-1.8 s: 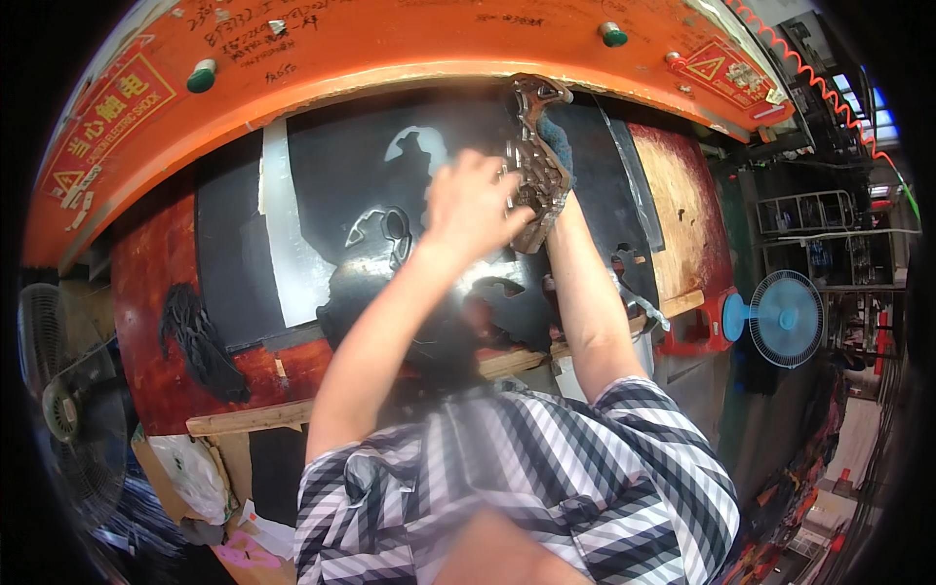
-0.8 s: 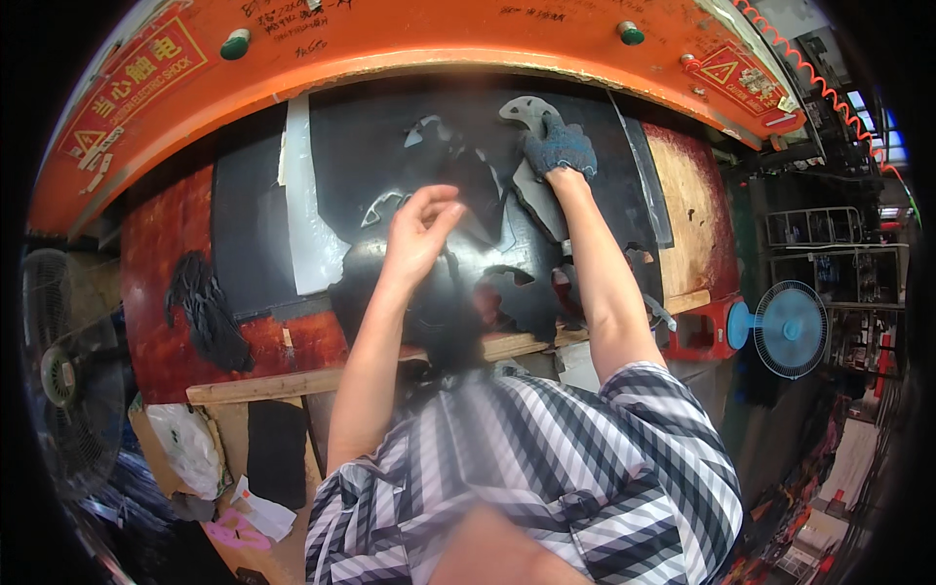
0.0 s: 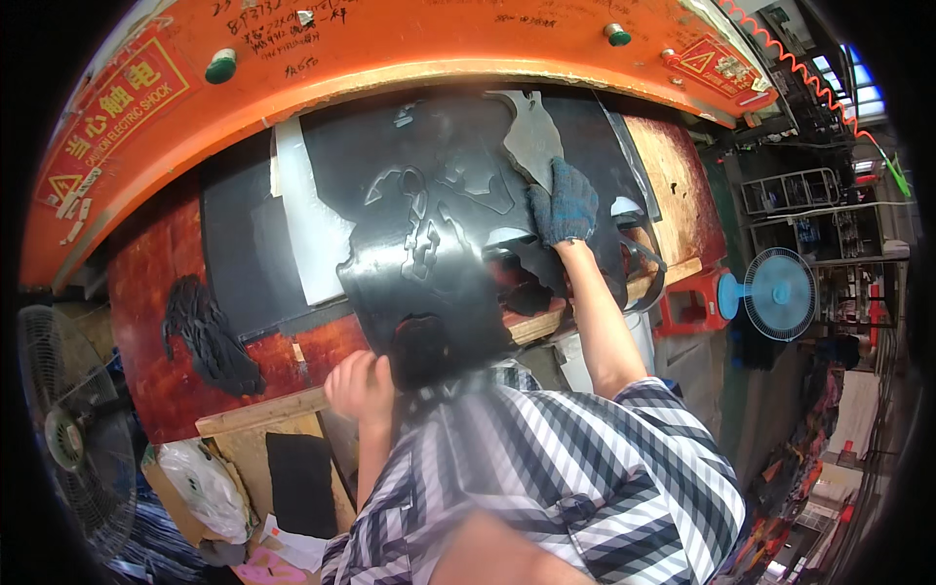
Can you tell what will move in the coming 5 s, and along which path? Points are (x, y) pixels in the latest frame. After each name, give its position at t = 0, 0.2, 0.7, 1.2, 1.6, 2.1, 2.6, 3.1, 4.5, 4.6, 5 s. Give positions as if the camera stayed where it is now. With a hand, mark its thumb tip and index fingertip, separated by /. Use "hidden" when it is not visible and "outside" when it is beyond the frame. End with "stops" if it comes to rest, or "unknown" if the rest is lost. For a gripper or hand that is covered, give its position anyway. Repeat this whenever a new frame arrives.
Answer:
curved metal cutting die: (532, 139) (518, 113) hidden hidden hidden (510, 103) (511, 140) (534, 159) (577, 167) (579, 169) (588, 159)
glossy black leather sheet: (446, 234) (436, 203) (441, 152) (427, 144) (428, 160) (433, 184) (446, 223) (491, 225) (485, 236) (485, 236) (464, 245)
red wooden sliding press table: (424, 271) (414, 236) (412, 165) (411, 156) (414, 168) (412, 213) (422, 268) (461, 271) (461, 271) (461, 271) (448, 281)
left hand: (379, 354)/(370, 356) (364, 309)/(355, 315) (342, 212)/(325, 217) (338, 188)/(316, 191) (339, 196)/(317, 200) (359, 263)/(342, 274) (374, 335)/(350, 336) (497, 187)/(480, 147) (381, 342)/(359, 320) (386, 385)/(358, 364) (407, 371)/(371, 370)
right hand: (534, 189)/(559, 161) (522, 155)/(540, 131) (591, 57)/(584, 67) (518, 123)/(532, 131) (517, 136)/(525, 142) (548, 185)/(556, 175) (490, 120)/(528, 97) (518, 122)/(538, 98) (559, 130)/(578, 108) (559, 132)/(577, 109) (579, 187)/(604, 164)

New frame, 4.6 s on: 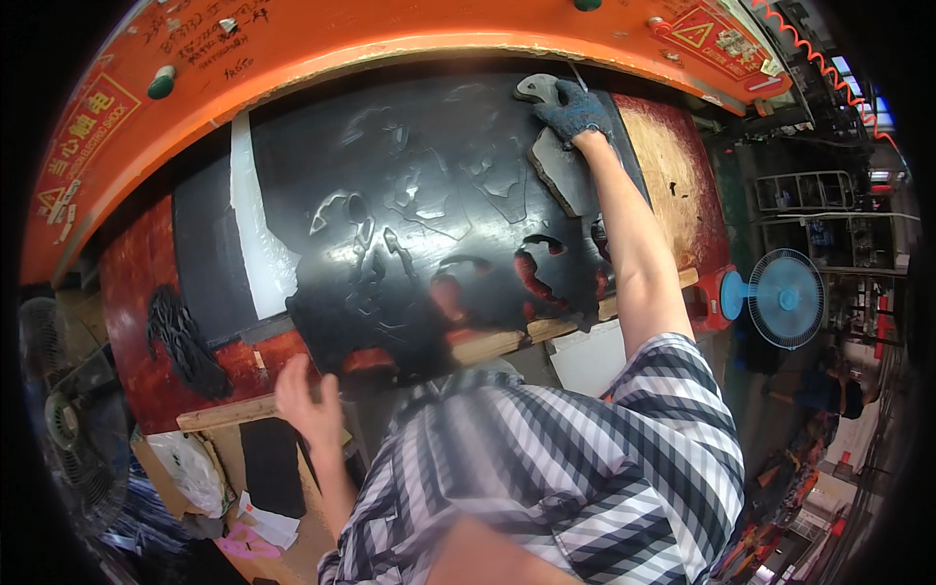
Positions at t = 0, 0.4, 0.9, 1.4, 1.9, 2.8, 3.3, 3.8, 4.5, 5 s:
curved metal cutting die: (557, 149) (564, 140) (570, 128) hidden hidden hidden (573, 259) (614, 299) (632, 327) (656, 332)
glossy black leather sheet: (439, 227) (419, 234) (434, 231) (431, 268) (432, 265) (438, 274) (449, 320) (459, 331) (469, 348) (469, 348)
red wooden sliding press table: (417, 263) (406, 268) (416, 259) (426, 260) (432, 238) (408, 260) (424, 311) (423, 326) stops
left hand: (337, 373)/(311, 352) (361, 358)/(327, 356) (358, 351)/(327, 345) (346, 346)/(323, 343) (335, 330)/(311, 321) (346, 396)/(339, 385) (382, 454)/(370, 454) (383, 480)/(361, 473) (603, 352)/(617, 342) (498, 408)/(505, 397)
right hand: (535, 109)/(560, 83) (550, 171)/(583, 146) (561, 169)/(587, 152) (662, 161)/(643, 168) (578, 260)/(598, 235) (580, 337)/(593, 315) (571, 240)/(603, 214) (617, 273)/(616, 244) (646, 293)/(631, 280) (653, 318)/(657, 290)

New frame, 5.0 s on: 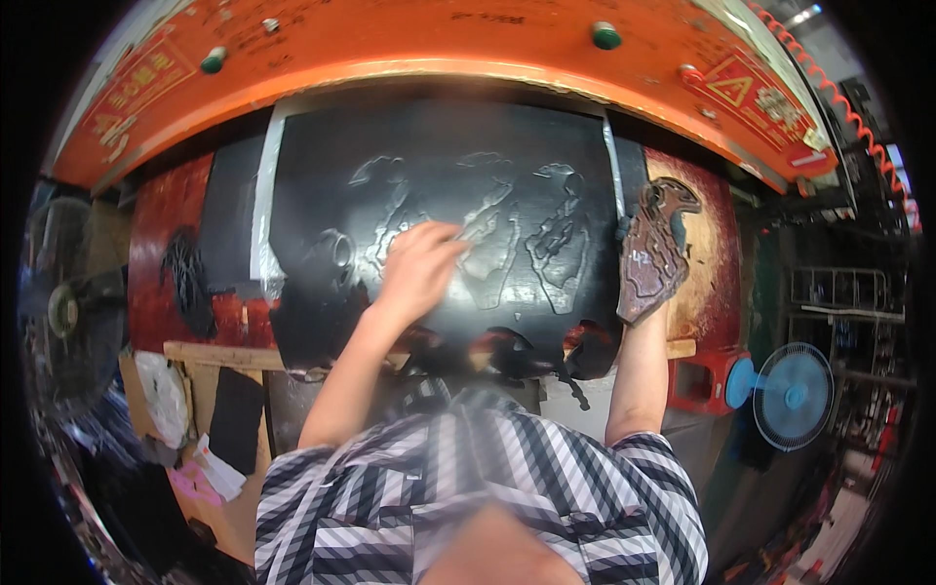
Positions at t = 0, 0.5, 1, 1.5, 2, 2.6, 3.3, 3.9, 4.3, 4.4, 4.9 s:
curved metal cutting die: (652, 252) (636, 248) (606, 258) (462, 189) (365, 194) (365, 196) (431, 159) (446, 197) (453, 205) stops
glossy black leather sheet: (446, 241) (446, 241) (451, 241) (468, 248) (479, 264) (476, 266) (439, 265) (425, 276) (421, 276) (421, 276) (405, 280)
left hand: (448, 262)/(458, 246) (289, 292)/(279, 286) (305, 301)/(299, 289) (333, 316)/(319, 302) (338, 320)/(329, 305) (328, 317)/(324, 300) (286, 305)/(285, 295) (266, 287)/(264, 279) (267, 284)/(266, 276) (265, 284)/(264, 277) (234, 243)/(232, 234)
right hand: (648, 230)/(653, 201) (649, 221)/(634, 196) (624, 218)/(601, 197) (455, 124)/(438, 130) (350, 149)/(383, 132) (344, 159)/(389, 123) (397, 156)/(386, 108) (409, 191)/(405, 148) (416, 203)/(416, 157) (420, 197)/(424, 155) (505, 274)/(537, 229)

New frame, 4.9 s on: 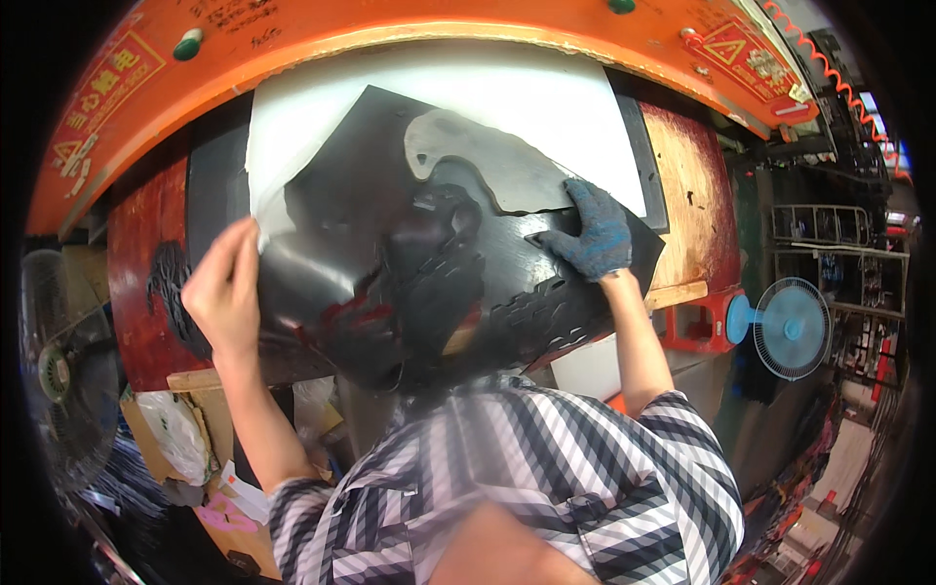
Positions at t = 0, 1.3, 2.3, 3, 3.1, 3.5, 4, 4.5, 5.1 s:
curved metal cutting die: (500, 161) (478, 124) (456, 72) stops
glossy black leather sheet: (439, 249) (417, 242) (400, 203) (410, 187) (407, 189) (396, 176) (418, 196) (423, 208) (409, 208)
red wooden sliding press table: (431, 263) (404, 269) (395, 214) (415, 170) (411, 172) (387, 164) (415, 196) (425, 219) (429, 219)
left hand: (246, 234)/(241, 223) (381, 328)/(371, 320) (336, 226)/(326, 232) (360, 177)/(336, 174) (363, 174)/(338, 171) (359, 174)/(335, 172) (368, 238)/(342, 232) (366, 272)/(345, 269) (360, 280)/(343, 274)
right hand: (547, 229)/(573, 183) (529, 185)/(556, 148) (561, 44)/(561, 56) (582, 138)/(602, 131) (582, 138)/(603, 130) (583, 138)/(601, 127) (601, 192)/(621, 183) (620, 212)/(637, 204) (558, 126)/(573, 113)

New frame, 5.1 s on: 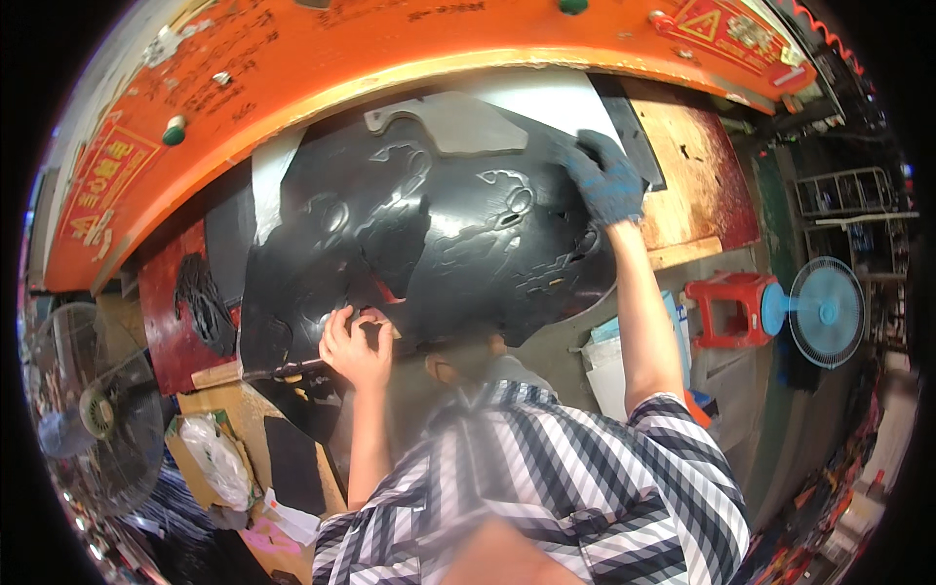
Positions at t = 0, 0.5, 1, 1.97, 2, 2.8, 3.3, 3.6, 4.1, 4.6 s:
curved metal cutting die: (456, 121) (411, 125) (394, 163) (682, 185) (680, 183) (556, 197) (664, 198) (653, 205) stops
red wooden sliding press table: (446, 256) (424, 264) stops
left hand: (387, 325)/(368, 320) (350, 313)/(329, 301) (379, 204)/(345, 182) (334, 222)/(296, 204) (333, 222)/(296, 205) (328, 224)/(290, 206) (330, 226)/(290, 210) (380, 194)/(359, 183) (345, 192)/(353, 189) (323, 219)/(299, 212)
right hand: (570, 156)/(584, 137) (404, 139)/(418, 106) (391, 179)/(412, 137) (684, 143)/(664, 125) (680, 143)/(664, 128) (529, 189)/(553, 155) (667, 163)/(691, 166) (476, 183)/(481, 146) (441, 193)/(446, 165) (436, 189)/(436, 169)

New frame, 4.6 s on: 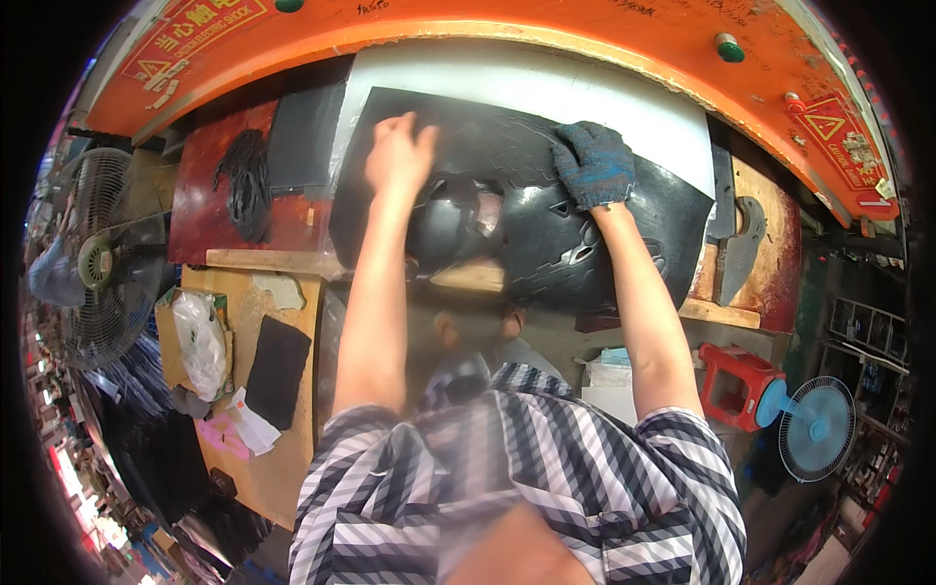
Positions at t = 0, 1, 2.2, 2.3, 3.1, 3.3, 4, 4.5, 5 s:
glossy black leather sheet: (505, 197) (509, 204) (503, 216) (498, 217) (481, 238) (483, 239) (424, 220) (453, 222) (504, 214)
thin black leather scrap strip: hidden hidden hidden hidden (583, 147) (681, 151) (204, 89) hidden hidden
left hand: (433, 132)/(409, 116) (430, 117)/(434, 111) (447, 117)/(426, 96) (497, 154)/(486, 131) (422, 98)/(429, 105) (427, 80)/(437, 98) (498, 160)/(489, 133) (511, 170)/(513, 146) (505, 173)/(509, 160)
right hand: (558, 149)/(563, 132) (643, 125)/(632, 134) (552, 177)/(548, 160) (551, 167)/(545, 155) (652, 144)/(648, 173) (704, 169)/(694, 193) (223, 108)/(229, 119) (320, 171)/(317, 165) (656, 269)/(682, 258)

